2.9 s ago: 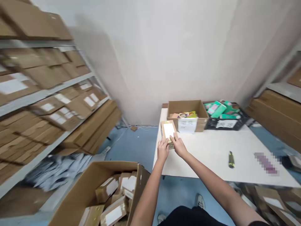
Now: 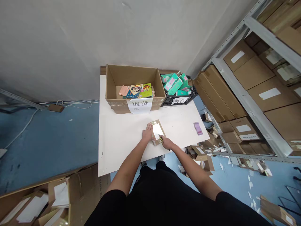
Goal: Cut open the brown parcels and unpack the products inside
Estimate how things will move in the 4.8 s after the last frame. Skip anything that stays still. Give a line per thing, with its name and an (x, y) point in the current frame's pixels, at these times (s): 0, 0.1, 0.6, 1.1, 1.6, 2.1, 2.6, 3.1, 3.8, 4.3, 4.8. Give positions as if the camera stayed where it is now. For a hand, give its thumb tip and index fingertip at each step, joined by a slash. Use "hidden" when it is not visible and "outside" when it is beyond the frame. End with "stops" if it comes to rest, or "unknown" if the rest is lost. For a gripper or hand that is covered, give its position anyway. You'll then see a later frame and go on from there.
small brown cardboard parcel: (157, 132) (158, 131) (160, 131) (161, 131) (163, 130) (163, 130) (162, 130) (162, 131) (161, 131) (164, 131) (161, 131)
black and yellow utility knife: (162, 138) (163, 140) (168, 129) (168, 131) (182, 131) (177, 127) (183, 132) (184, 135) (175, 125) (177, 135) (181, 127)
left hand: (155, 140)/(154, 125) (155, 140)/(153, 125) (162, 138)/(157, 127) (163, 139)/(158, 127) (167, 136)/(157, 128) (165, 137)/(157, 133) (166, 136)/(165, 128) (166, 135)/(165, 128) (159, 134)/(153, 129) (162, 140)/(166, 131) (167, 134)/(162, 129)
right hand: (163, 143)/(160, 135) (165, 146)/(161, 139) (168, 131)/(163, 125) (167, 138)/(162, 130) (180, 135)/(178, 127) (170, 132)/(172, 125) (175, 128)/(177, 132) (175, 131)/(178, 135) (166, 126)/(170, 127) (169, 134)/(172, 133) (175, 124)/(175, 128)

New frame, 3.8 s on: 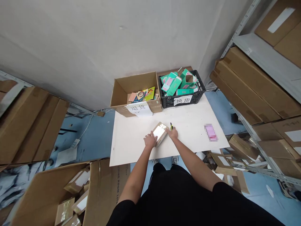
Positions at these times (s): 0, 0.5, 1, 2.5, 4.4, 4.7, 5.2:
small brown cardboard parcel: (159, 133) (163, 133) (160, 134) (158, 134) (142, 134) (142, 133) (146, 132)
black and yellow utility knife: (172, 128) (175, 139) (178, 131) (167, 131) hidden (146, 136) (160, 138)
left hand: (157, 136)/(152, 131) (159, 143)/(165, 134) (165, 138)/(162, 131) (160, 142)/(157, 135) (141, 141)/(143, 132) (141, 141)/(143, 133) (145, 139)/(145, 133)
right hand: (166, 129)/(171, 130) (168, 137)/(174, 136) (175, 126)/(175, 132) (168, 124)/(166, 127) unknown

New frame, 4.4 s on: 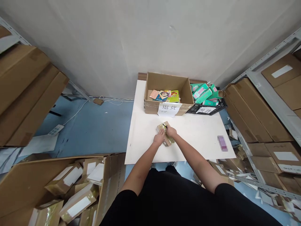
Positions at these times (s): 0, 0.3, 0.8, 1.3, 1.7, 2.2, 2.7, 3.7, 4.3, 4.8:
small brown cardboard parcel: (166, 134) (166, 133) (169, 132) (175, 137) (175, 136) (175, 135) (176, 137) (175, 136) stops
black and yellow utility knife: hidden (171, 137) (187, 140) (194, 132) (197, 138) (200, 141) (190, 127) (198, 133) (197, 141) (199, 142)
left hand: (164, 140)/(166, 132) (164, 140)/(166, 133) (169, 139)/(168, 133) (178, 145)/(176, 137) (178, 142)/(176, 135) (178, 141)/(175, 134) (175, 143)/(171, 138) (179, 142)/(176, 135) stops

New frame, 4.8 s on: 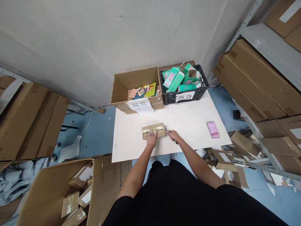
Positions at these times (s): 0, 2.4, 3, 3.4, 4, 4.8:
small brown cardboard parcel: (154, 131) (150, 135) (149, 137) stops
black and yellow utility knife: (172, 136) (186, 133) stops
left hand: (157, 137)/(157, 131) (145, 138)/(149, 134) (148, 149)/(148, 149) (144, 148)/(149, 148) stops
right hand: (166, 131)/(169, 135) (157, 133)/(164, 129) (153, 137)/(150, 135) (150, 128)/(148, 123) (151, 134)/(151, 127) (148, 138)/(149, 132)

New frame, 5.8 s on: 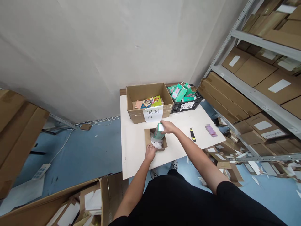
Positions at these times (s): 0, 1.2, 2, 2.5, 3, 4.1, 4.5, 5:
small brown cardboard parcel: (156, 139) (142, 141) stops
green and white product box: (159, 132) (165, 133) (172, 130) (172, 128) (171, 130) stops
pale blue tumbler: hidden hidden hidden hidden (171, 129) (178, 113) (175, 112) (178, 110)
left hand: (155, 150)/(159, 150) (156, 145)/(158, 141) (172, 126)/(169, 125) (171, 128)/(170, 125) (173, 134)/(169, 125) (182, 119)/(176, 107) (180, 112)/(168, 97) (182, 106)/(168, 93)
right hand: (161, 134)/(160, 124) (169, 137)/(167, 130) (175, 135)/(172, 129) (174, 129)/(173, 123) (173, 130)/(171, 127) (180, 109)/(182, 107) (173, 123)/(180, 106) (177, 120)/(182, 104)

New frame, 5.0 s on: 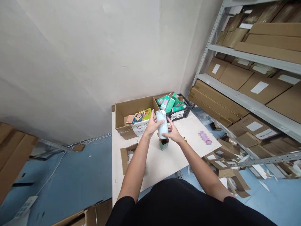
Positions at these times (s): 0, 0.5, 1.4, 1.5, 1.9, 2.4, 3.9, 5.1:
pale blue tumbler: (162, 124) (167, 120) (168, 123) (167, 124) (164, 133) (164, 137) hidden hidden
left hand: (165, 120)/(152, 109) (171, 116)/(155, 107) (169, 119)/(161, 109) (169, 123)/(165, 112) (163, 133)/(162, 125) (162, 139)/(166, 132) (166, 141)/(166, 139) (161, 146)/(162, 141)
right hand: (161, 135)/(167, 117) (169, 129)/(172, 113) (168, 133)/(169, 117) (168, 136)/(168, 119) (168, 141)/(165, 134) (165, 138)/(167, 143) (167, 139)/(166, 141) (167, 145)/(165, 141)

